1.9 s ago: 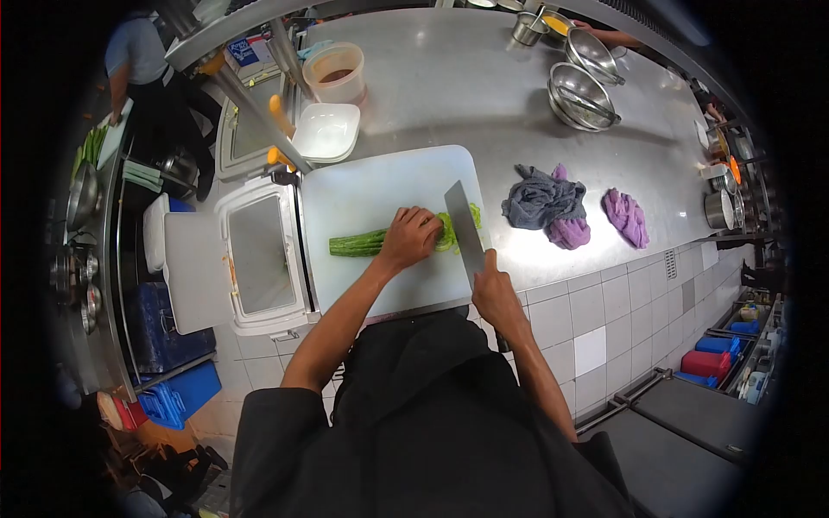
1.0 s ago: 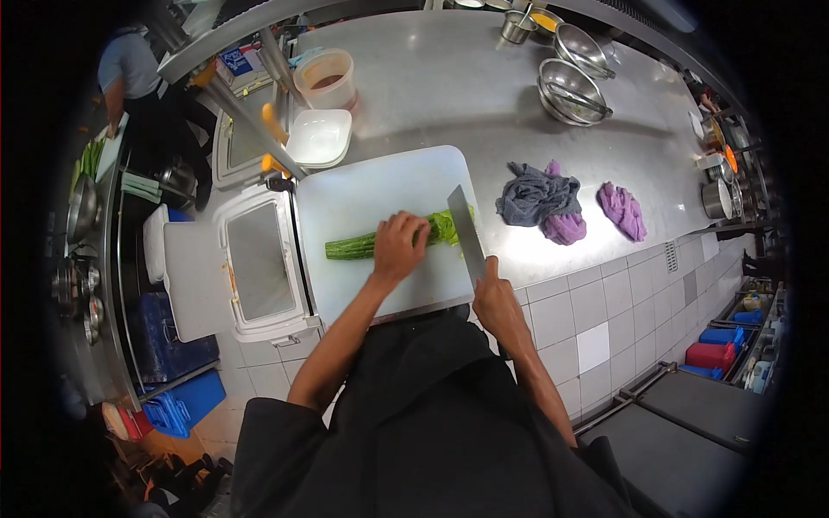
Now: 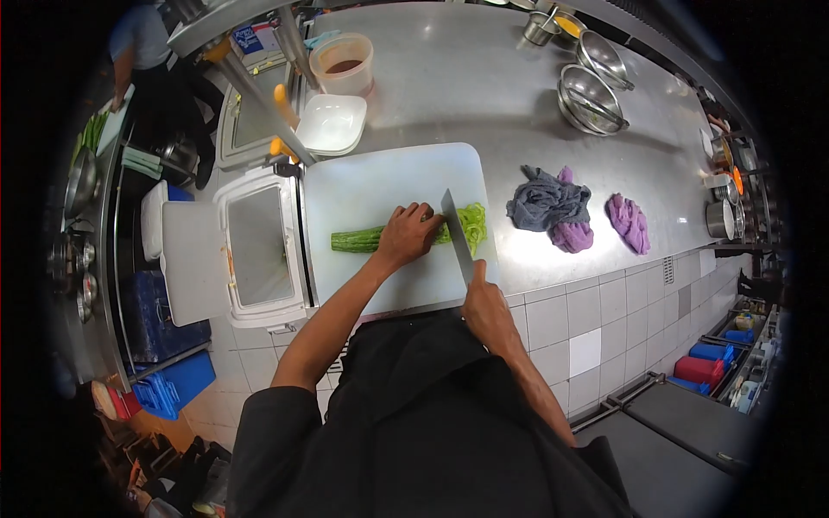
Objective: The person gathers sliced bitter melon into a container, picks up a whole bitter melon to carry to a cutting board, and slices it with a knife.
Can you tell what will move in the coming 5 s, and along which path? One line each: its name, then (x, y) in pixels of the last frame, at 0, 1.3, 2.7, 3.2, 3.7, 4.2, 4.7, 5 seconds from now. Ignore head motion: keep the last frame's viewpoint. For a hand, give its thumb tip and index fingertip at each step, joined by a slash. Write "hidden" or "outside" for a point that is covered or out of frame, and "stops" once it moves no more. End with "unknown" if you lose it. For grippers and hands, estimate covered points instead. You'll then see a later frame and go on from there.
steel cleaver: (460, 241) (453, 238) (449, 238) (450, 243) (454, 244) (459, 246) (447, 253) (456, 240)
long green bitter melon: (389, 237) (387, 238) (387, 238) (386, 239) (385, 240) (383, 258) (386, 255) (395, 245)
left hand: (433, 227)/(438, 221) (431, 230)/(437, 223) (428, 230)/(435, 222) (428, 232)/(433, 223) (429, 232)/(429, 223) (427, 248)/(427, 239) (418, 262)/(423, 240) (428, 250)/(433, 228)

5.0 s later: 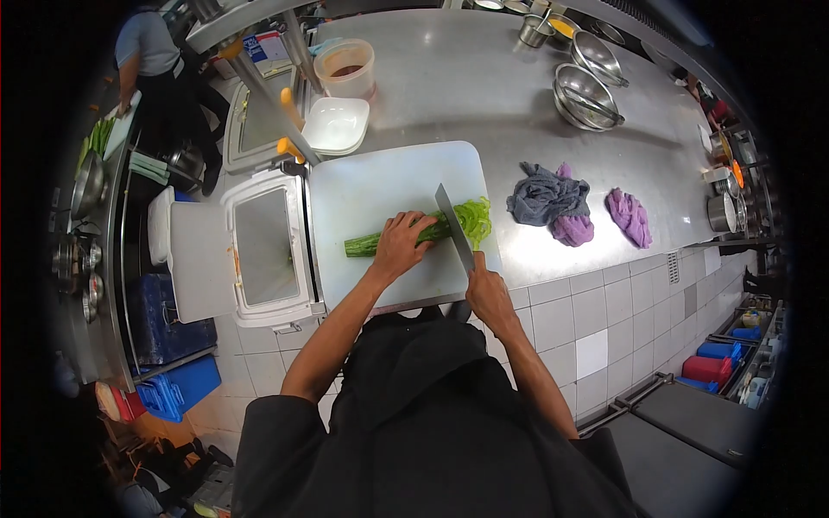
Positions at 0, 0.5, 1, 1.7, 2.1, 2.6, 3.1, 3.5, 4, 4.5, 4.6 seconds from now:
steel cleaver: (457, 232) (458, 230) (451, 226) (458, 234) (455, 230) (456, 230) (457, 233) (457, 230) (513, 238) (530, 242) (531, 241)
left hand: (430, 242)/(434, 221) (436, 225)/(440, 218) (434, 226)/(440, 216) (433, 227)/(439, 219) (434, 225)/(439, 218) (433, 226)/(439, 218) (434, 228)/(437, 219) (433, 226)/(434, 220) (451, 228)/(440, 222) (463, 209)/(449, 208) (466, 206)/(450, 206)
right hand: (471, 273)/(477, 261) (474, 276)/(480, 266) (468, 268)/(473, 260) (477, 283)/(481, 269) (474, 279)/(478, 261) (471, 274)/(478, 260) (478, 287)/(480, 263) (470, 270)/(479, 257) (514, 277)/(525, 272) (529, 285)/(540, 275) (530, 285)/(541, 275)

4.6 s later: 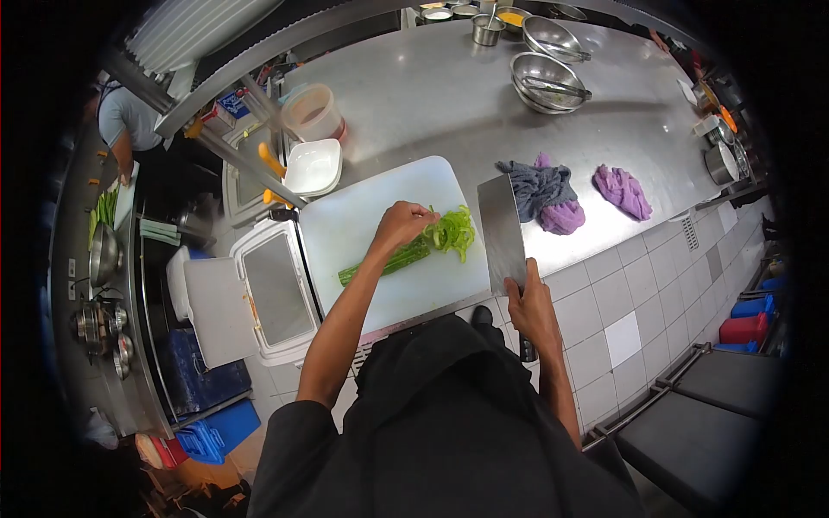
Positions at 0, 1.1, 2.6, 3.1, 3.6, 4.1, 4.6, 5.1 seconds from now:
steel cleaver: (503, 238) (429, 249) (423, 244) (423, 245) (422, 246) (420, 245) (422, 245) (414, 240)
left hand: (438, 218)/(427, 221) (409, 244)/(412, 237) (407, 245)/(410, 238) (407, 246)/(410, 238) (406, 246)/(409, 240) (405, 247)/(408, 239) stops
right hand: (510, 283)/(521, 270) (459, 295)/(456, 282) (450, 287)/(450, 268) (448, 287)/(449, 266) (448, 290)/(449, 268) (444, 288)/(444, 266) (444, 289)/(448, 262) (439, 283)/(439, 259)

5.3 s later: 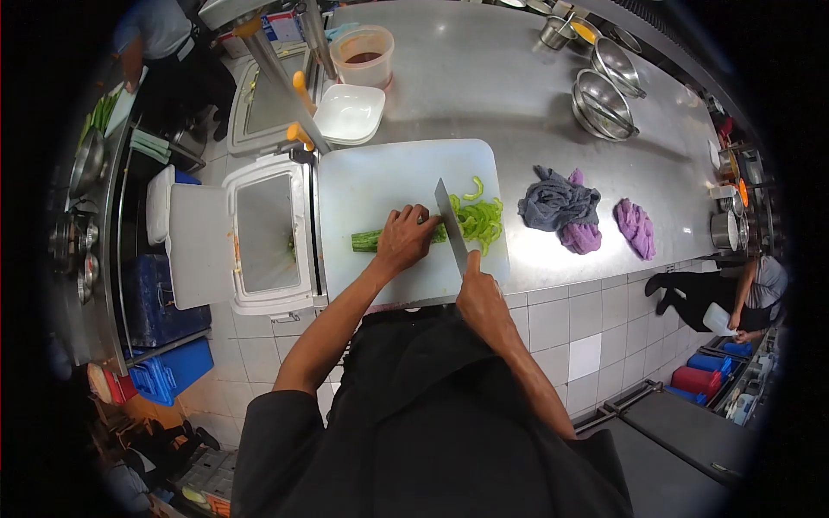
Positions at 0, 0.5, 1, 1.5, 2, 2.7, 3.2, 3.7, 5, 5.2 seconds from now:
long green bitter melon: (396, 237) (396, 238) (395, 239) (393, 239) (392, 239) (391, 239) (390, 239) (389, 239) (388, 251) (387, 254)
left hand: (429, 228)/(436, 222) (429, 229)/(436, 222) (429, 230)/(435, 223) (428, 229)/(433, 222) (425, 229)/(431, 222) (424, 232)/(430, 222) (422, 232)/(429, 222) (421, 233)/(428, 222) (420, 250)/(409, 227) (431, 242)/(425, 222)
right hand: (468, 282)/(473, 260) (463, 281)/(469, 257) (462, 281)/(465, 262) (459, 274)/(462, 255) stops

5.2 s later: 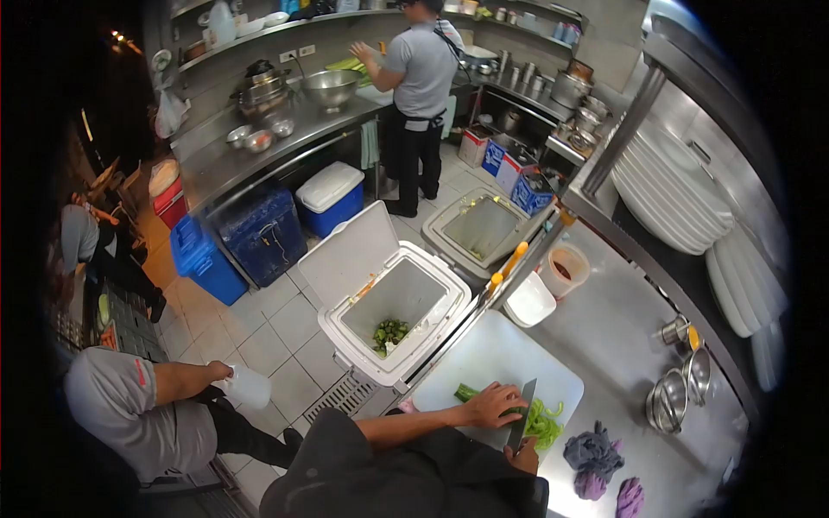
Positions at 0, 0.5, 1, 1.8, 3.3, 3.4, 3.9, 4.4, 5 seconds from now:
right hand: (504, 450)/(524, 442) (513, 453)/(527, 452) (518, 452)/(529, 447) (512, 465)/(516, 467) (513, 455)/(518, 457) (511, 456)/(516, 458) (507, 452)/(513, 454) (511, 451)/(517, 452) (505, 457)/(511, 458)

